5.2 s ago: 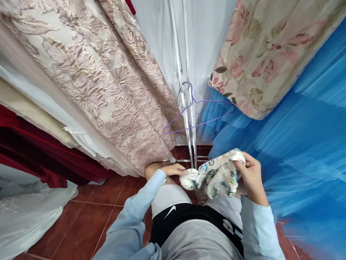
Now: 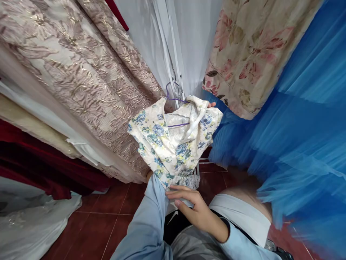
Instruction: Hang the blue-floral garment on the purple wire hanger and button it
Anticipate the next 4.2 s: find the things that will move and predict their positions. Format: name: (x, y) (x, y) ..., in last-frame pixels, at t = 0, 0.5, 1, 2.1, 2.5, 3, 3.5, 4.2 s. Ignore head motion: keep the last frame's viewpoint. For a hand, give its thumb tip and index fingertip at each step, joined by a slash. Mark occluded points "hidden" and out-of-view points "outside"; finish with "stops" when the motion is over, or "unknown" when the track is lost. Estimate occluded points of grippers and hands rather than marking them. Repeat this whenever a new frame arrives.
blue-floral white garment: hidden hidden (182, 153) (183, 148) (186, 152) (183, 141) (184, 149) (206, 160)
right hand: (175, 203)/(166, 199) (211, 164)/(211, 161) (185, 167)/(188, 168) (180, 126)/(183, 132) (182, 127)/(183, 131) (180, 142)/(184, 147) (176, 162)/(177, 160) (216, 126)/(221, 130)

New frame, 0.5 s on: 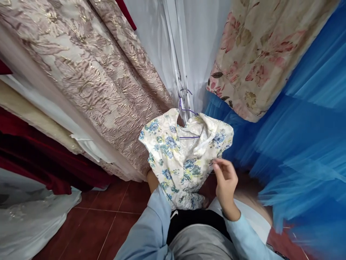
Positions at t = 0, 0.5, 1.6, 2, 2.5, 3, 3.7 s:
blue-floral white garment: hidden (184, 153) (186, 148) (189, 152) (187, 141) (187, 149) (208, 161)
right hand: (214, 165)/(214, 162) (187, 167)/(190, 168) (184, 126)/(187, 132) (186, 127)/(187, 131) (183, 142)/(187, 147) (178, 162)/(179, 160) (220, 127)/(225, 131)

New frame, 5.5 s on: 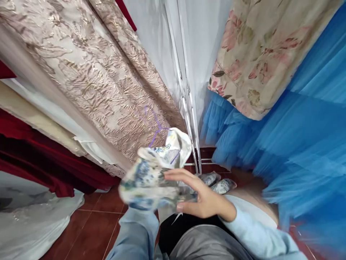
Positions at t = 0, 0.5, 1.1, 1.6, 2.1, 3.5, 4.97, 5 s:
blue-floral white garment: hidden hidden (197, 149) (206, 144) (203, 146) (198, 143) (212, 142) (213, 143)
right hand: (177, 210)/(167, 181) (186, 215)/(178, 209) (191, 162)/(194, 163) (199, 163)/(206, 171) (203, 170)/(204, 169) (196, 121)/(198, 124) (189, 162)/(187, 151) (189, 163)/(187, 152)

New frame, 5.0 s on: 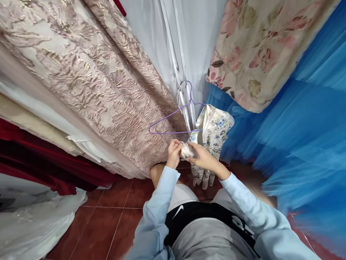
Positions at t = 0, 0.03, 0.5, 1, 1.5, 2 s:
blue-floral white garment: (211, 137) (211, 139) (210, 141) (224, 168) (219, 172) (200, 160)
left hand: (182, 143)/(178, 143) (185, 144)/(181, 143) (216, 145)/(218, 144) unknown
right hand: (188, 158)/(185, 147) (187, 160)/(185, 149) (208, 161)/(209, 165) (237, 140)/(231, 139) (217, 148)/(210, 150) (228, 133)/(225, 135)

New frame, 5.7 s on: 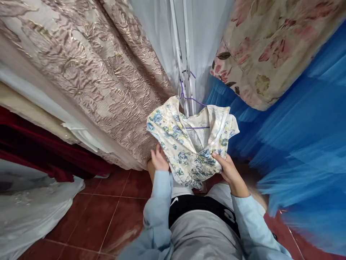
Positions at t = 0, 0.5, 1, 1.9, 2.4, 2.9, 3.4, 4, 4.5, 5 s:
blue-floral white garment: (192, 148) (199, 144) (194, 139) (199, 134) (192, 136) (188, 135) (186, 136) (198, 162) (186, 142) (183, 127)
left hand: (162, 148)/(171, 145) (201, 155)/(200, 158) (189, 170)/(188, 175) (185, 99)/(184, 107) (187, 119)/(187, 124) (177, 102)/(168, 103) (151, 127)/(144, 133) (198, 154)/(200, 152) (148, 134)/(149, 134) (148, 103)/(148, 103)
right hand: (211, 153)/(207, 149) (212, 159)/(209, 153) (212, 162)/(214, 162) (197, 166)/(200, 169) (187, 114)/(189, 123) (185, 125)/(189, 132) (181, 148)/(184, 152) (201, 142)/(202, 148) (203, 112)/(210, 115) (206, 109)/(205, 113)

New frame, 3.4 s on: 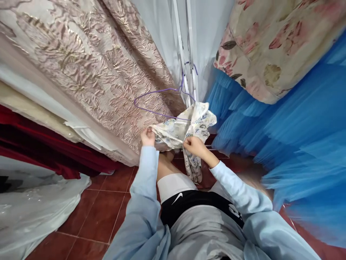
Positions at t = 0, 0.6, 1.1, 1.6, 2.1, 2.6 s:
blue-floral white garment: (189, 131) (204, 158) (190, 138) (187, 122) (197, 126) (210, 124)
purple wire hanger: (172, 103) (172, 103) (172, 103) (172, 103) (187, 90) (185, 86)
left hand: (153, 123)/(147, 129) (203, 149)/(205, 147) (151, 130)/(152, 130) (149, 98)/(149, 98) (165, 99)/(170, 93) (169, 102)/(172, 97)
right hand: (184, 144)/(188, 147) (207, 137)/(208, 144) (207, 106)/(214, 109) (211, 103)/(210, 107) (219, 90)/(225, 97) (228, 69)/(239, 75)

